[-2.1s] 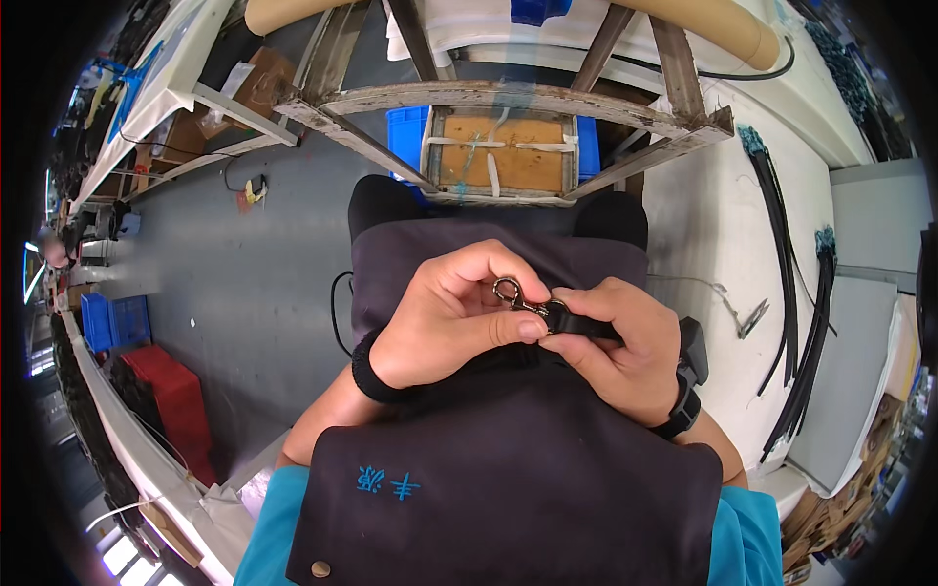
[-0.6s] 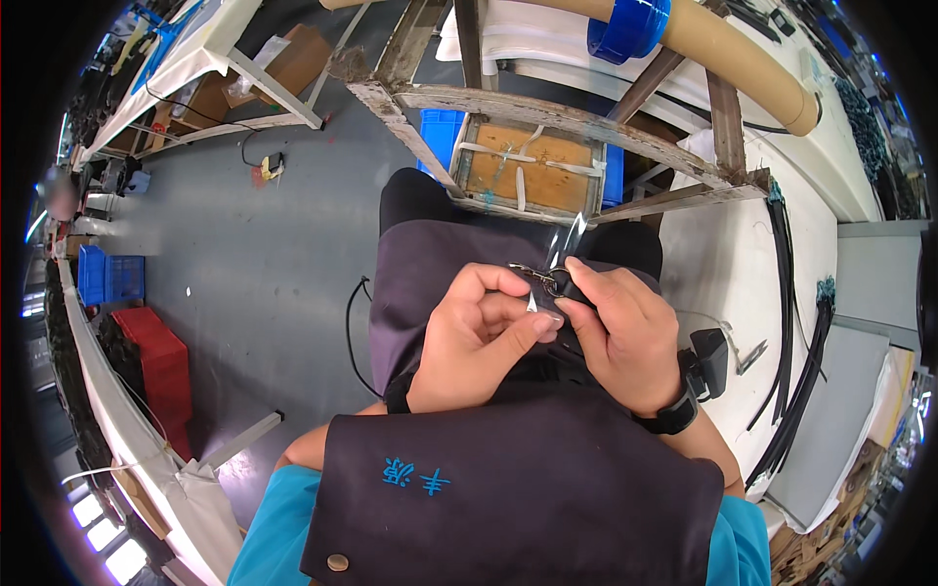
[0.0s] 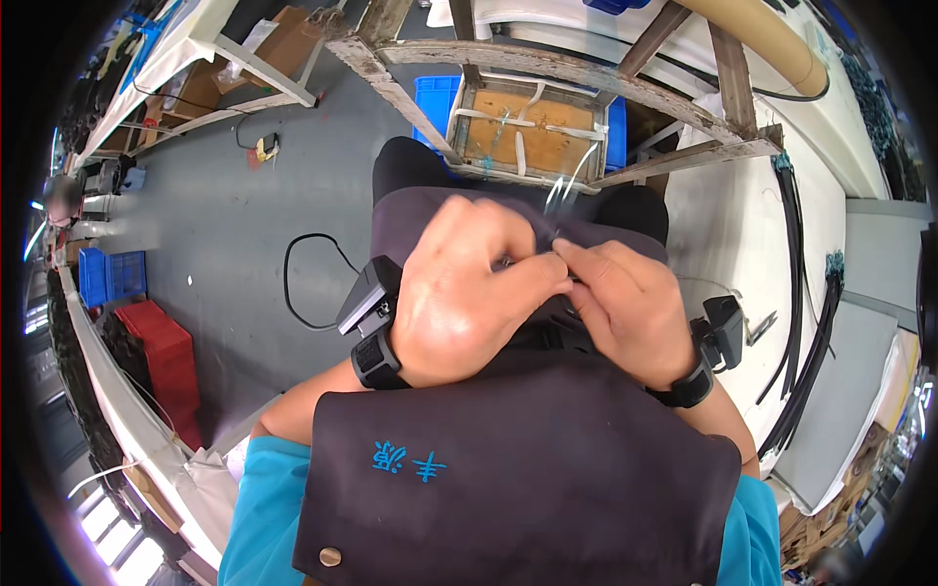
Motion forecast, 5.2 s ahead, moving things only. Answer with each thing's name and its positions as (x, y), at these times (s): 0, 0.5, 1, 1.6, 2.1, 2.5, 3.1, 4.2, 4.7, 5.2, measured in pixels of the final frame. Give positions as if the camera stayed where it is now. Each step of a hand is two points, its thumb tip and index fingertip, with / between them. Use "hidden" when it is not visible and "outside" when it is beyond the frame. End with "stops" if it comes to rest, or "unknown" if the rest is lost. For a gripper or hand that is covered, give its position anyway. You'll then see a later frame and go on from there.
black strap with metal snap hook: (566, 278) (572, 278) (570, 274) (586, 267) (594, 264) (599, 259) (604, 297) (605, 270) (617, 280) (609, 267)
left hand: (543, 284)/(546, 271) (560, 246)/(550, 223) (576, 241)/(576, 242) (565, 245)/(567, 238) (576, 233)/(582, 227) (563, 253)/(573, 224) (558, 275)/(564, 223) (569, 273)/(576, 234) (574, 222)/(585, 219) (551, 268)/(560, 233)
right hand: (571, 285)/(567, 247) (567, 296)/(582, 265) (578, 300)/(584, 275) (581, 277)/(598, 241) (606, 270)/(617, 264) (611, 261)/(609, 281) (606, 320)/(630, 278) (611, 262)/(596, 276) (611, 291)/(619, 280) (600, 280)/(597, 262)

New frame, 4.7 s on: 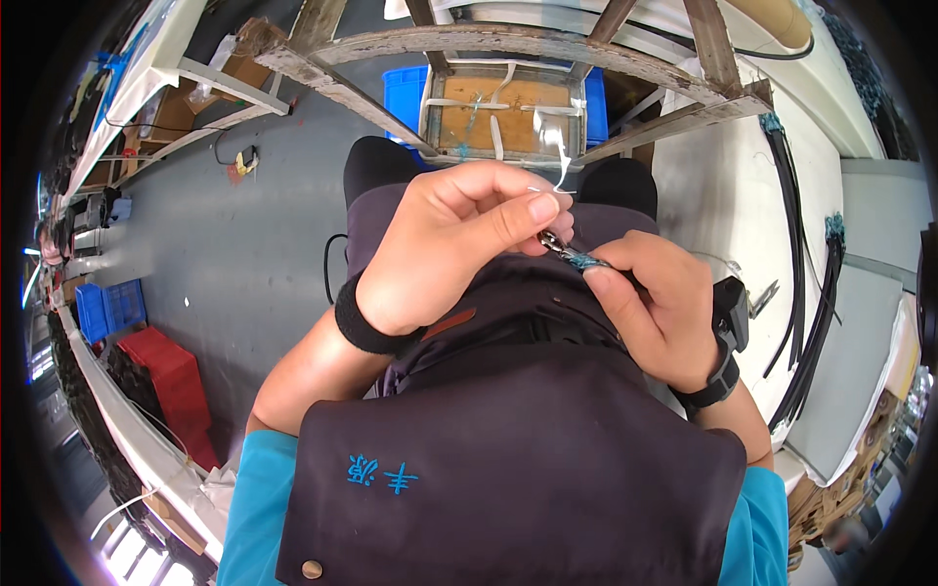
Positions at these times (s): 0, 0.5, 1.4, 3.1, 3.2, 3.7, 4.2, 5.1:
black strap with metal snap hook: (598, 267) (587, 252) (567, 264) (545, 283) (553, 285) (588, 283) (564, 328) (571, 290)
metal thread snips: (764, 299) (764, 299) (764, 299) (703, 224) (740, 265) (765, 288) stops
left hand: (541, 207)/(555, 202) (524, 260)/(529, 220) (519, 247)/(529, 229) (468, 249)/(481, 232) (473, 250)/(486, 232) (512, 250)/(525, 226) (526, 304)/(530, 291) (486, 212)/(490, 225)
right hand: (592, 279)/(600, 266) (579, 268)/(574, 248) (576, 239)/(556, 293) (712, 223)/(694, 226) (742, 244)/(735, 243) (634, 312)/(669, 227) (579, 311)/(563, 326) (591, 341)/(579, 285)

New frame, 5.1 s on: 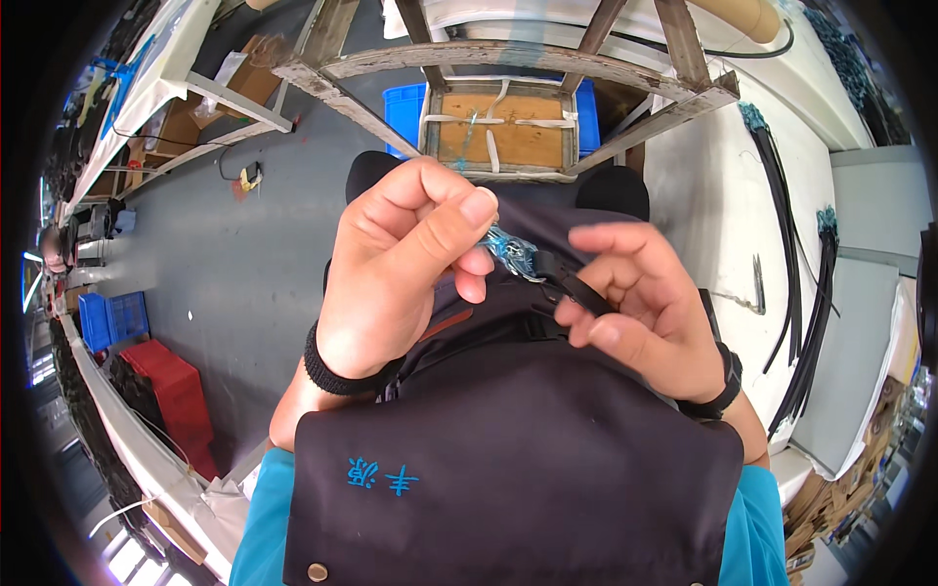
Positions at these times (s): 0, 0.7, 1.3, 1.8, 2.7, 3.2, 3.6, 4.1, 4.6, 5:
black strap with metal snap hook: (554, 268) (566, 257) (564, 264) (743, 278) (770, 141) (759, 138) hidden hidden hidden hidden
left hand: (474, 196)/(479, 210) (504, 186)/(493, 201) (501, 200)/(491, 229) (519, 149)/(554, 168) (456, 185)/(474, 182) (492, 176)/(505, 175) (489, 186)/(501, 186) (477, 195)/(486, 194) (472, 167)/(481, 164) (473, 173)/(479, 169)
right hand: (577, 319)/(564, 269) (603, 302)/(568, 312) (562, 291)/(562, 241) (741, 297)/(739, 260) (773, 138)/(773, 134) (751, 138)/(771, 120) (773, 86)/(773, 83) outside outside outside

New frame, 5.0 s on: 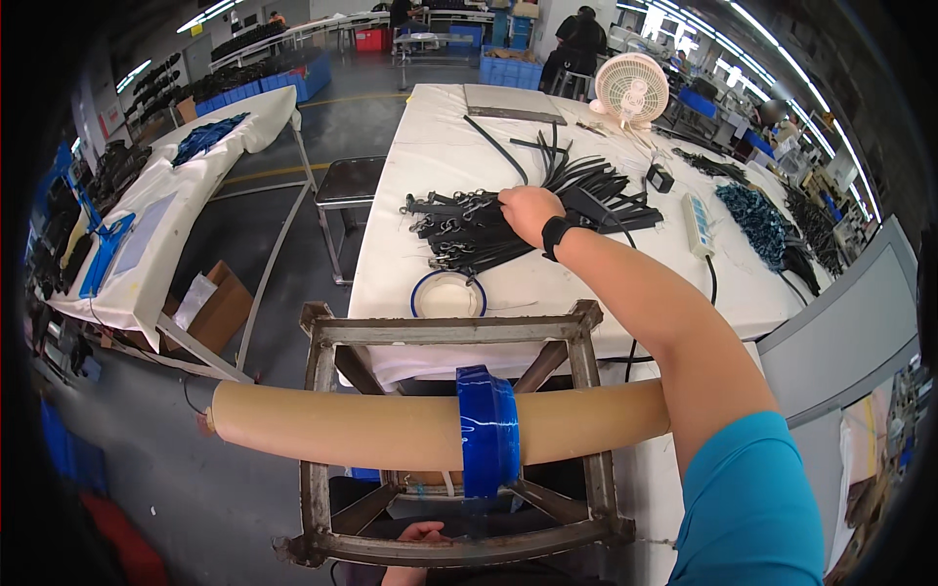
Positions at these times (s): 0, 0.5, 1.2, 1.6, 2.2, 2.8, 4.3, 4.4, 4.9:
bundle of black straps with bare hooks: (528, 220) (519, 221) (568, 214) (625, 249) (633, 257) (651, 261) stops
worn metal stool frame: (454, 447) (454, 447) (454, 447) (454, 447) (454, 447) (454, 447) (454, 447) (454, 447) (399, 426)
blue film roll on cardboard tube: (488, 431) (488, 431) (488, 431) (488, 431) (488, 431) (488, 431) (488, 431) (488, 431) (402, 414)
left hand: (434, 532)/(438, 524) (430, 533)/(435, 526) (419, 526)/(424, 520) (429, 525)/(433, 519) (432, 528)/(434, 522) (428, 527)/(432, 521) (394, 536)/(374, 521) (366, 521)/(323, 499) (316, 493)/(308, 484)
right hand: (510, 208)/(507, 207) (515, 252)/(479, 187) (561, 225)/(552, 212) (615, 262)/(614, 252) (625, 269)/(618, 258) (662, 278)/(637, 247) (765, 274)/(756, 291) (761, 287)/(751, 302) (774, 279)/(760, 291)

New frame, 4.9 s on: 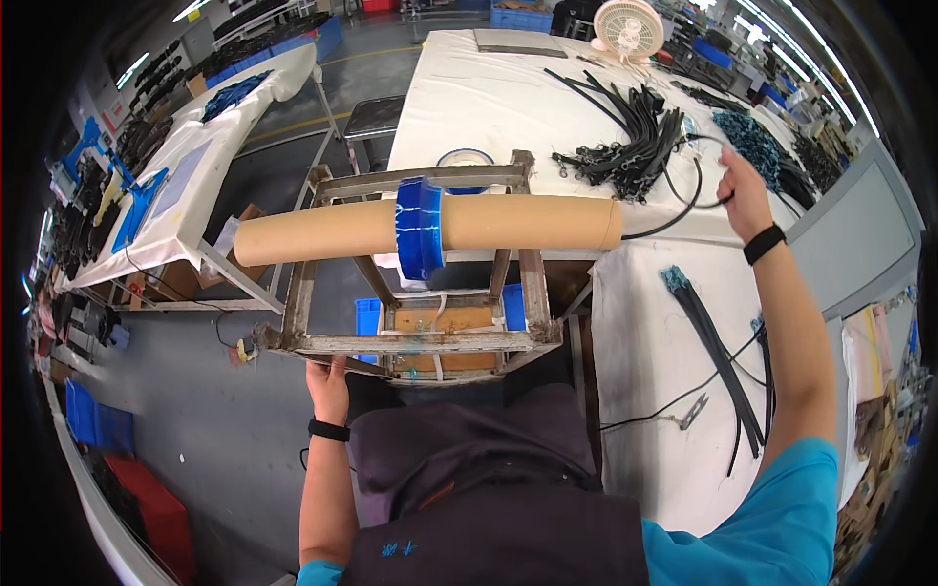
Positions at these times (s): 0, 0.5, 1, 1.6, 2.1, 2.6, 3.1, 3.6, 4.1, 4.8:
black strap with metal snap hook: (730, 173) (769, 214) (815, 279) (851, 323) (870, 397) (850, 504) (718, 479) (704, 477) stops
black strap with metal snap hook: hidden hidden (707, 373) (736, 389) (642, 334) (535, 380) (539, 493) (569, 495) (507, 465) (503, 450)
worn metal stool frame: (418, 278) (418, 326) stops
left hand: (339, 351)/(333, 346) (381, 400)/(374, 386) (606, 401)/(608, 363) (688, 351)/(697, 330) (615, 358)/(615, 383) (509, 422)/(509, 440) (515, 488)/(503, 476) (557, 502)/(554, 491) (544, 504)/(544, 506) (474, 462)/(486, 435)

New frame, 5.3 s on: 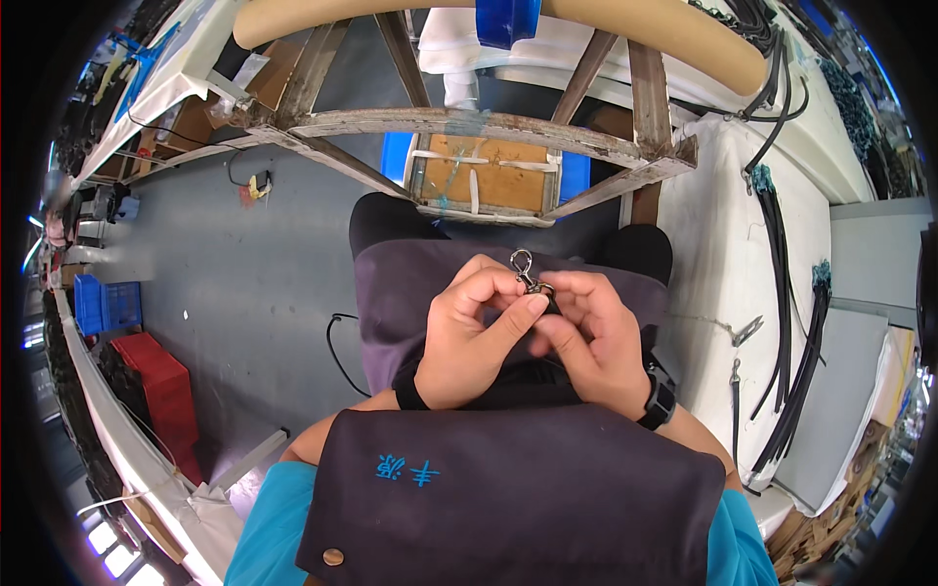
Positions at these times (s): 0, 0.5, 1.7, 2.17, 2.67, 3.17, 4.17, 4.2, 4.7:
black strap with metal snap hook: (548, 297) (559, 300) (506, 317) (512, 318) (504, 319) (503, 323) (516, 340) (516, 339) (524, 328)
left hand: (536, 305)/(532, 296) (450, 167)/(424, 132) (486, 332)/(491, 306) (487, 323)/(489, 313) (510, 371)/(490, 353) (491, 350)/(498, 346) (506, 314)/(513, 296) (508, 309)/(516, 292) (512, 301)/(519, 292)
right hand: (535, 330)/(551, 278) (562, 314)/(557, 310) (513, 321)/(529, 336) (524, 313)/(522, 311) (513, 322)/(506, 321) (513, 324)/(504, 321) (519, 351)/(522, 326) (520, 352)/(523, 327) (532, 337)/(545, 327)

